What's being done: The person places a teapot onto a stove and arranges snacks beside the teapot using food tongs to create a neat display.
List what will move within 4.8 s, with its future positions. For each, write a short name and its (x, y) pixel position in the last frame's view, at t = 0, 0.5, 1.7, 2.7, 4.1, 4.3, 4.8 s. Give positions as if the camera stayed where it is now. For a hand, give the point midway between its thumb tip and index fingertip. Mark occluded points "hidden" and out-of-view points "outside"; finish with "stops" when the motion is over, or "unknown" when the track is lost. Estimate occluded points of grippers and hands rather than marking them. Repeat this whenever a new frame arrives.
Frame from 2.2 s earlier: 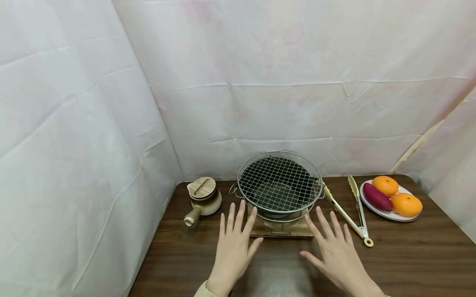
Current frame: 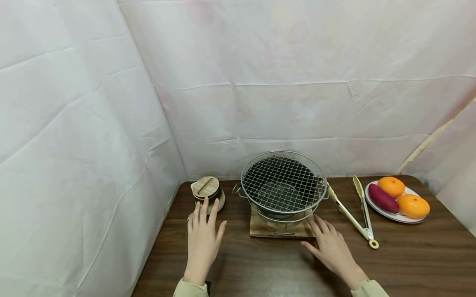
left hand: (221, 213) (214, 211) (198, 207) (195, 208) (197, 213) stops

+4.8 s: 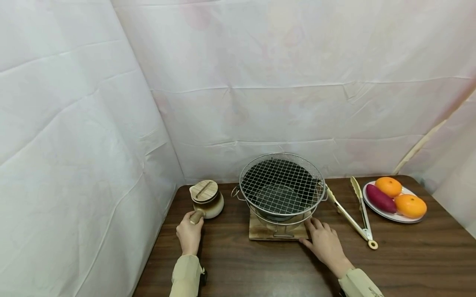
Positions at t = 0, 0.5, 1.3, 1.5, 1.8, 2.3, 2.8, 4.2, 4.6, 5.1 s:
ceramic teapot with wooden lid: (207, 200) (207, 201) (206, 198) (206, 194) (207, 188) (210, 180) (213, 171) (241, 161) (248, 160) (258, 160)
left hand: (196, 216) (196, 216) (194, 213) (194, 209) (194, 203) (196, 195) (199, 186) (225, 174) (232, 172) (243, 170)

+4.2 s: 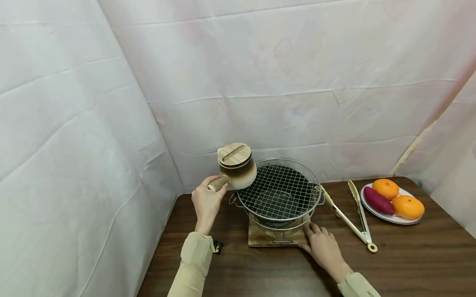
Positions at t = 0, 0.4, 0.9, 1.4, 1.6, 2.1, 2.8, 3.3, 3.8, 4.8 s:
ceramic teapot with wooden lid: (237, 167) (244, 166) (254, 165) (257, 166) stops
left hand: (221, 180) (228, 178) (239, 176) (243, 176) (243, 176) (242, 176) (239, 176) (235, 185) (235, 202) (244, 230)

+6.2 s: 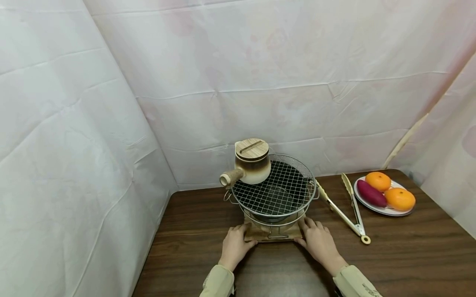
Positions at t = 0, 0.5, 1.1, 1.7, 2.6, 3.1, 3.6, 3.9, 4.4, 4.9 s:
cream-tipped food tongs: (347, 210) (347, 210) (347, 210) (347, 210) (347, 210) (345, 208) (346, 208) (346, 207) (347, 203) (355, 195)
right hand: (297, 231) (306, 230) (321, 219) (327, 214) (341, 207) (347, 207) (348, 213) (348, 213) (350, 207) (361, 201)

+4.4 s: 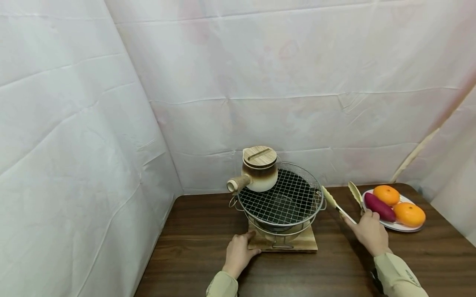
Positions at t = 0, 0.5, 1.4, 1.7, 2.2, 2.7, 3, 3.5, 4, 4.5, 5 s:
cream-tipped food tongs: (354, 214) (363, 207) (397, 216) (404, 221) (405, 225) (401, 227) (401, 227) (404, 224) (398, 213) (385, 204) (372, 196)
purple sweet potato: (379, 207) (379, 207) (379, 207) (379, 207) (379, 207) (377, 206) (378, 206) (380, 200) (373, 187) (357, 177) (342, 171)
right hand: (357, 219) (369, 213) (407, 225) (413, 228) (415, 235) (408, 236) (407, 237) (411, 233) (407, 223) (391, 211) (378, 205)

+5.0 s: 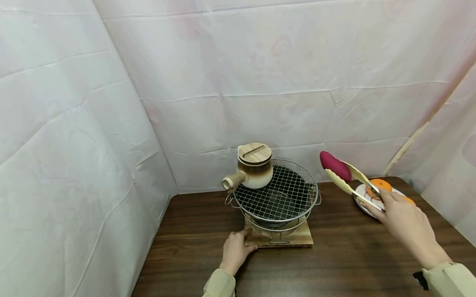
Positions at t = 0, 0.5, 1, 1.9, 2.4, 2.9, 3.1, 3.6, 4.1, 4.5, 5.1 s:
cream-tipped food tongs: (365, 191) (347, 186) (331, 188) (320, 186) (319, 186) (319, 187) (319, 186) (337, 177) (364, 177) (383, 184) (402, 197)
purple sweet potato: (335, 167) (318, 165) (302, 171) (290, 173) stops
right hand: (371, 199) (356, 196) (339, 195) (326, 190) (326, 190) (325, 190) (326, 190) (345, 182) (370, 184) (390, 191) (412, 206)

